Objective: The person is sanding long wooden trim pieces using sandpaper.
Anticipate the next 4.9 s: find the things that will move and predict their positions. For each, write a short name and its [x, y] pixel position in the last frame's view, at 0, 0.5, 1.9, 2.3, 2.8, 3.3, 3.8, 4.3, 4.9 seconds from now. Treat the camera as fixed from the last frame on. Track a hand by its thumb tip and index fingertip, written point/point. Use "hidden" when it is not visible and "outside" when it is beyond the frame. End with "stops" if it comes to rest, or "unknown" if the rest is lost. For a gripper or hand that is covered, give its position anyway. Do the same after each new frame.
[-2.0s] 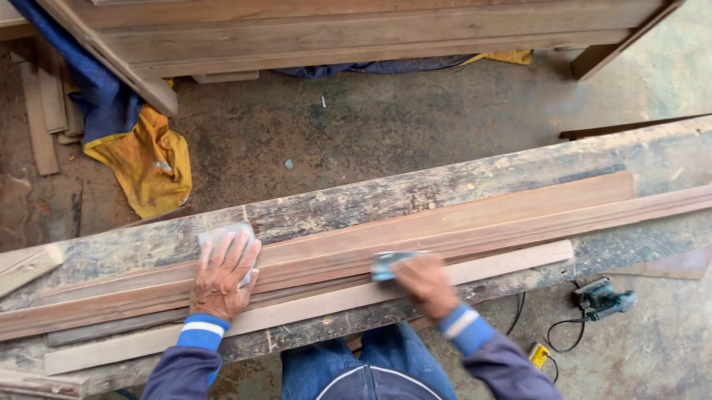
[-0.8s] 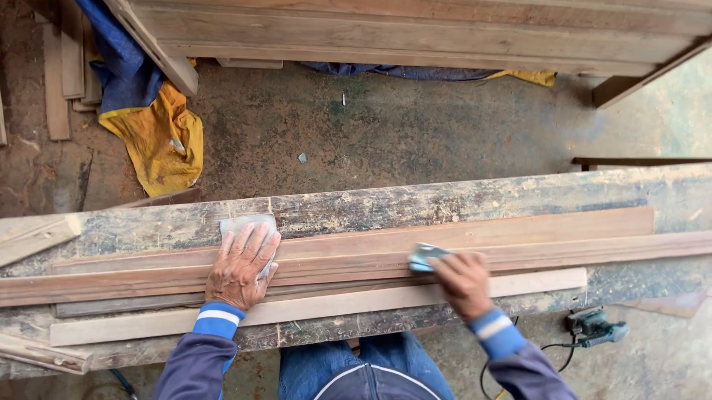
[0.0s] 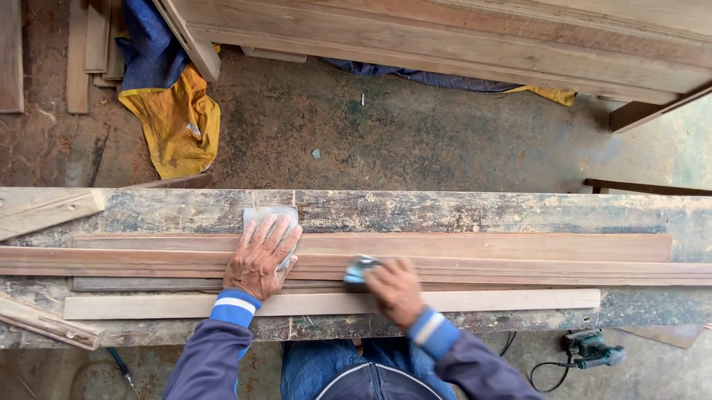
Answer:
folded blue sandpaper: [360, 271] [387, 273] [230, 264] [212, 263] [218, 265] [215, 266] [265, 269] [262, 268] [224, 273]
grey sandpaper sheet: [270, 226] [271, 226] [157, 210] [160, 209] [122, 207] stops
left hand: [295, 257]/[299, 227] [295, 259]/[299, 227] [197, 236]/[186, 203] [198, 235]/[189, 203] [151, 232]/[142, 203] [148, 231]/[139, 202] stops
right hand: [382, 286]/[371, 273] [399, 287]/[391, 276] [254, 277]/[239, 267] [235, 280]/[222, 268] [231, 279]/[221, 271] [229, 282]/[216, 270] [268, 280]/[262, 273] [280, 282]/[265, 266] [245, 283]/[229, 272]

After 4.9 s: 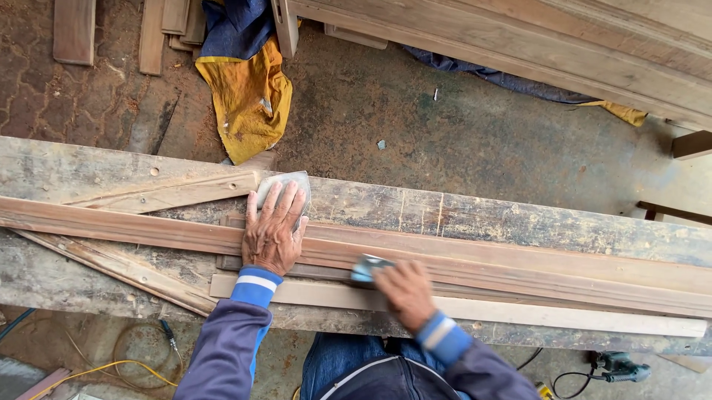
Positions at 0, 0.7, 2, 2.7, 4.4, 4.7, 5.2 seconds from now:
folded blue sandpaper: [369, 270] [393, 271] [558, 262] hidden [475, 259] [320, 263] [273, 260]
grey sandpaper sheet: [284, 191] [283, 191] [483, 276] [451, 276] [74, 224] [75, 211] [69, 208]
left hand: [304, 220]/[301, 190] [304, 220]/[302, 190] [503, 304]/[501, 270] [488, 272]/[456, 258] [127, 214]/[101, 200] [129, 208]/[98, 187] [128, 208]/[96, 186]
right hand: [390, 282]/[378, 269] [410, 284]/[397, 270] [553, 267]/[557, 263] unknown

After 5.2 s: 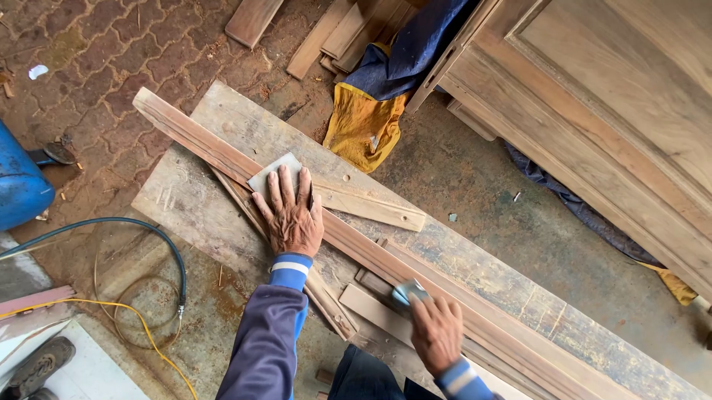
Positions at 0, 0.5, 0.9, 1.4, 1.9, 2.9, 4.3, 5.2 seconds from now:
folded blue sandpaper: [408, 294] [377, 275] [399, 279] [378, 267] [358, 237] [339, 233] [408, 269] [420, 286]
grey sandpaper sheet: [277, 178] [277, 177] [276, 178] [276, 177] [274, 178] [275, 177] [276, 177] [260, 173]
left hand: [318, 197]/[304, 169] [317, 197]/[303, 169] [317, 196]/[303, 168] [316, 197]/[302, 168] [316, 197]/[301, 168] [317, 197]/[301, 168] [307, 196]/[298, 168] [285, 198]/[280, 171]
right hand: [418, 309]/[408, 294] [398, 294]/[383, 272] [405, 297]/[398, 278] [390, 284]/[381, 266] [364, 258]/[358, 235] [350, 251]/[340, 231] [412, 283]/[404, 271] [433, 305]/[420, 283]

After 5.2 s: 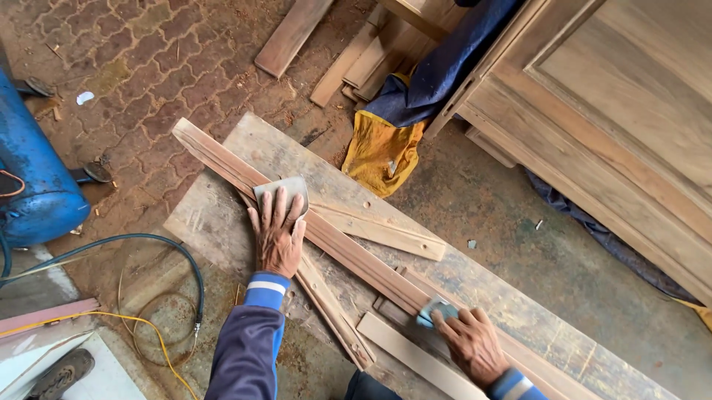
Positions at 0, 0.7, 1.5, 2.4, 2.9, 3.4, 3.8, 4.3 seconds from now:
folded blue sandpaper: [436, 314] [361, 252] [464, 343] [417, 293] [419, 292] [414, 285] [552, 391] [438, 311]
grey sandpaper sheet: [281, 197] [278, 195] [309, 210] [388, 260] stops
left hand: [304, 221]/[300, 195] [298, 219]/[296, 193] [331, 238]/[327, 209] [400, 294]/[406, 264] [398, 291]/[400, 262] [396, 290]/[396, 259] stops
right hand: [450, 335]/[436, 311] [370, 270]/[362, 250] [470, 375]/[468, 338] [434, 317]/[423, 296] [429, 314]/[423, 293] [419, 308]/[413, 285] outside/[545, 383] [443, 334]/[441, 309]

